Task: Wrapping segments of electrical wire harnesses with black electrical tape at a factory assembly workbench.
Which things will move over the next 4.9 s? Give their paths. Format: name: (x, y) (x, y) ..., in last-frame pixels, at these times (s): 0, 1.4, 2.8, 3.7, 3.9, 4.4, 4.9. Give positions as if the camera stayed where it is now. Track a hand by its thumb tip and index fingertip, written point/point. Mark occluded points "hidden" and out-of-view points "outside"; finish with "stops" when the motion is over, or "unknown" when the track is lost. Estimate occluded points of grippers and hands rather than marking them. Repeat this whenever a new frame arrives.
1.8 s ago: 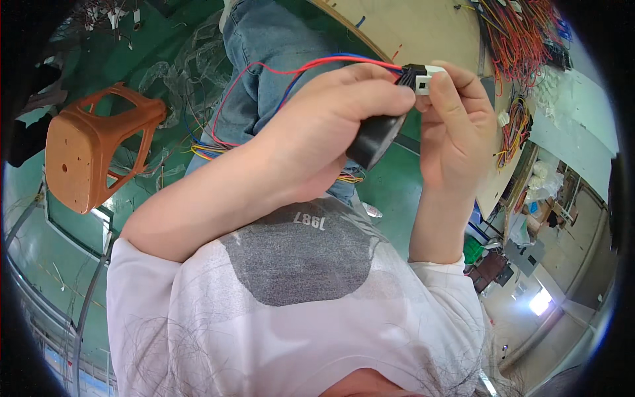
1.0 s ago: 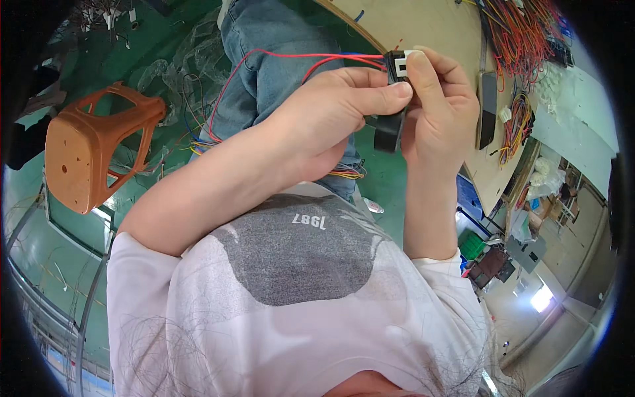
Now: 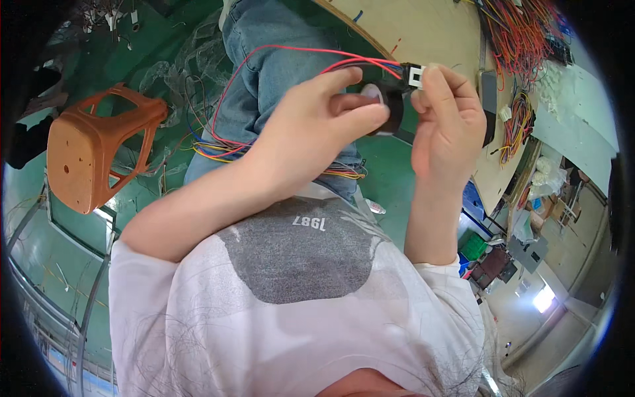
black electrical tape roll: (385, 107) (352, 48) (381, 65) (360, 79) (351, 52) (374, 137) (340, 103)
multicolored wire harness with white connectors: (385, 66) (368, 136) (397, 101) (353, 130) (367, 122) (377, 113) (371, 98)
left hand: (385, 116)/(377, 96) (361, 14)/(391, 73) (367, 110)/(380, 88) (369, 67)/(397, 111) (377, 70)/(382, 87) (372, 124)/(362, 106) (364, 103)/(360, 102)
right hand: (431, 75)/(432, 68) (417, 136)/(410, 135) (420, 66)/(400, 80) (406, 92)/(402, 88) (411, 103)/(407, 101) (400, 92)/(396, 98) (377, 112)/(391, 92)

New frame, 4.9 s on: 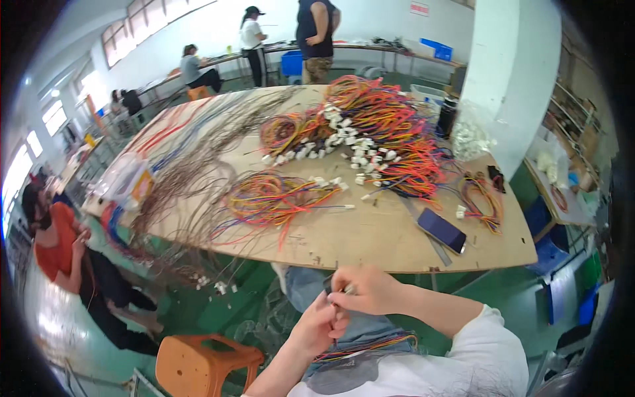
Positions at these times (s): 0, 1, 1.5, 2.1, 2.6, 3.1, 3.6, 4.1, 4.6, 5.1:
black electrical tape roll: (332, 303) (328, 288) (338, 289) (352, 327) (344, 310) (309, 290) (342, 283) (362, 309) (332, 277) (344, 275)
multicolored wire harness with white connectors: (337, 296) (341, 301) (337, 308) (356, 310) (363, 297) (355, 291) (370, 282) (370, 281) (371, 273) (356, 281)
left hand: (336, 298)/(342, 299) (329, 290)/(338, 280) (349, 302)/(329, 279) (336, 319)/(343, 314) (354, 308)/(345, 298) (318, 295)/(328, 283) (347, 294)/(344, 274) (351, 307)/(347, 303) (336, 284)/(342, 270) (359, 294)/(336, 266)
right hand: (336, 298)/(340, 290) (357, 295)/(352, 290) (356, 294)/(350, 288) (367, 291)/(361, 281) (348, 308)/(348, 301) (356, 292)/(360, 289) (351, 292)/(354, 288) (356, 287)/(359, 287) (348, 287)/(350, 283) (354, 273)/(359, 276)

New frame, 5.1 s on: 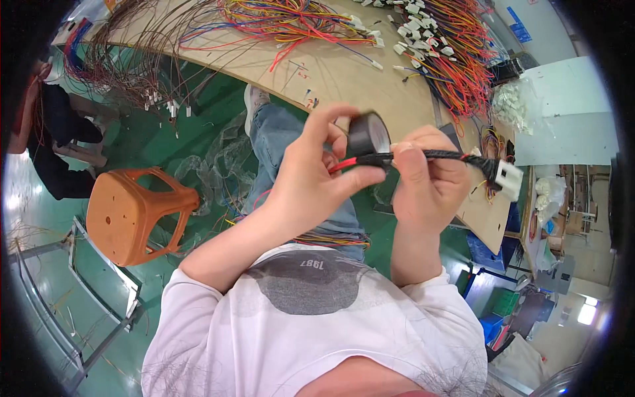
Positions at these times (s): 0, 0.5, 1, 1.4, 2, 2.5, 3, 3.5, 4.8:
black electrical tape roll: (367, 138) (346, 211) (350, 131) (384, 181) (339, 115) (378, 131) (333, 159) (354, 136) (336, 199)
multicolored wire harness with white connectors: (387, 157) (399, 160) (407, 158) (403, 156) (412, 151) (414, 144) (411, 155) (405, 150) (359, 163)
left hand: (377, 177)/(359, 120) (345, 165)/(367, 134) (356, 138)/(376, 119) (381, 176)/(363, 142) (318, 112)/(364, 116) (391, 156)/(372, 122) (322, 116)/(367, 145) (372, 158)/(358, 123) (320, 193)/(321, 190)
right hand: (400, 146)/(403, 154) (435, 145)/(433, 149) (449, 152)/(446, 150) (433, 134)/(427, 148) (448, 142)/(442, 147) (459, 137)/(452, 132) (479, 139)/(473, 136) (433, 140)/(430, 157) (325, 211)/(326, 199)

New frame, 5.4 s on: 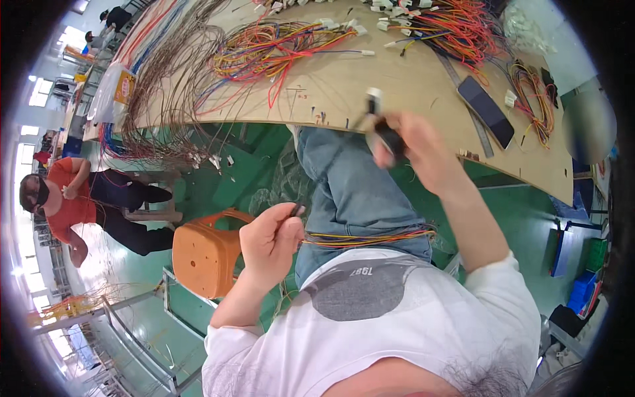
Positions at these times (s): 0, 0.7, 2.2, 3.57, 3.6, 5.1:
black electrical tape roll: (388, 141) (364, 127) (342, 202) hidden hidden (451, 231)
multicolored wire harness with white connectors: (319, 194) (327, 186) (330, 191) (345, 224) (350, 226) (422, 218)
left hand: (289, 218)/(296, 211) (308, 224)/(310, 202) (318, 177)/(338, 182) (329, 189)/(322, 164) (330, 190)/(321, 165) (447, 218)/(446, 212)
right hand: (398, 129)/(387, 142) (340, 136)/(357, 110) (334, 172)/(334, 160) (345, 210)/(351, 191) (350, 217)/(355, 199) (473, 227)/(462, 223)

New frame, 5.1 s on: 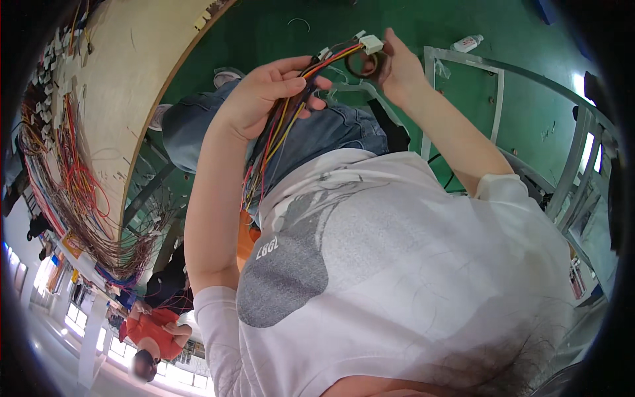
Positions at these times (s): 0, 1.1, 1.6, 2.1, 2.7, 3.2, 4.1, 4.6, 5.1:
black electrical tape roll: (363, 62) (205, 80) (183, 235) (206, 255) (238, 229) (237, 228) (188, 175) (228, 210) (223, 217)
multicolored wire harness with white connectors: (283, 111) (204, 190) (174, 290) (180, 290) (195, 272) (194, 272) (205, 232) (203, 243) (201, 238)
left hand: (308, 80)/(317, 61) (170, 168)/(167, 152) (148, 287)/(149, 279) (150, 287)/(161, 281) (158, 282)/(172, 246) (174, 289)/(172, 250) (194, 240)/(199, 235) (197, 242)/(198, 234) (186, 246)/(192, 243)
right hand: (387, 33)/(369, 40) (156, 136)/(161, 123) (162, 282)/(173, 271) (170, 287)/(184, 279) (200, 267)/(214, 261) (199, 266)/(212, 258) (162, 221)/(168, 219) (185, 236)/(190, 233) (174, 215)/(173, 209)

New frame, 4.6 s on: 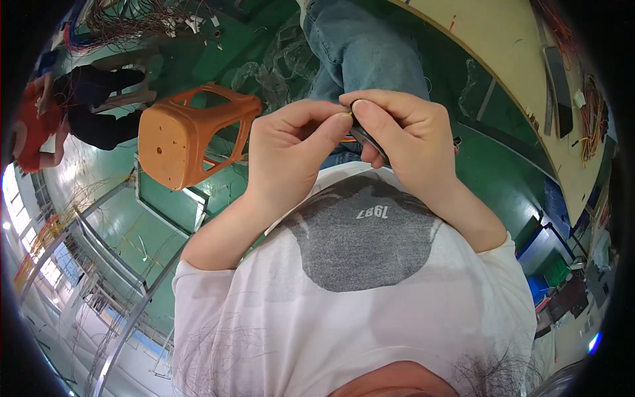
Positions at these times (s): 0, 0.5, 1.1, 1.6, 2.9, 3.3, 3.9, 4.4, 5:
black electrical tape roll: (369, 139) (353, 134) (332, 91) (319, 69) hidden hidden (523, 46) stops
multicolored wire harness with white connectors: (349, 134) (384, 140) (349, 138) (353, 122) (360, 97) (379, 132) (502, 172) (452, 149) (376, 100)
left hand: (342, 122)/(349, 118) (331, 107)/(334, 113) (326, 125)/(324, 111) (304, 102)/(317, 103) (362, 117)/(346, 122) (174, 139)/(171, 157) (481, 157)/(496, 150) (450, 163)/(445, 150) (391, 121)/(372, 115)
right hand: (365, 108)/(348, 106) (395, 88)/(381, 74) (354, 112)/(355, 105) (328, 50)/(314, 31) (378, 142)/(370, 138) (479, 157)/(477, 163) (549, 98)/(551, 97) (466, 141)/(453, 136) (433, 93)/(420, 43)

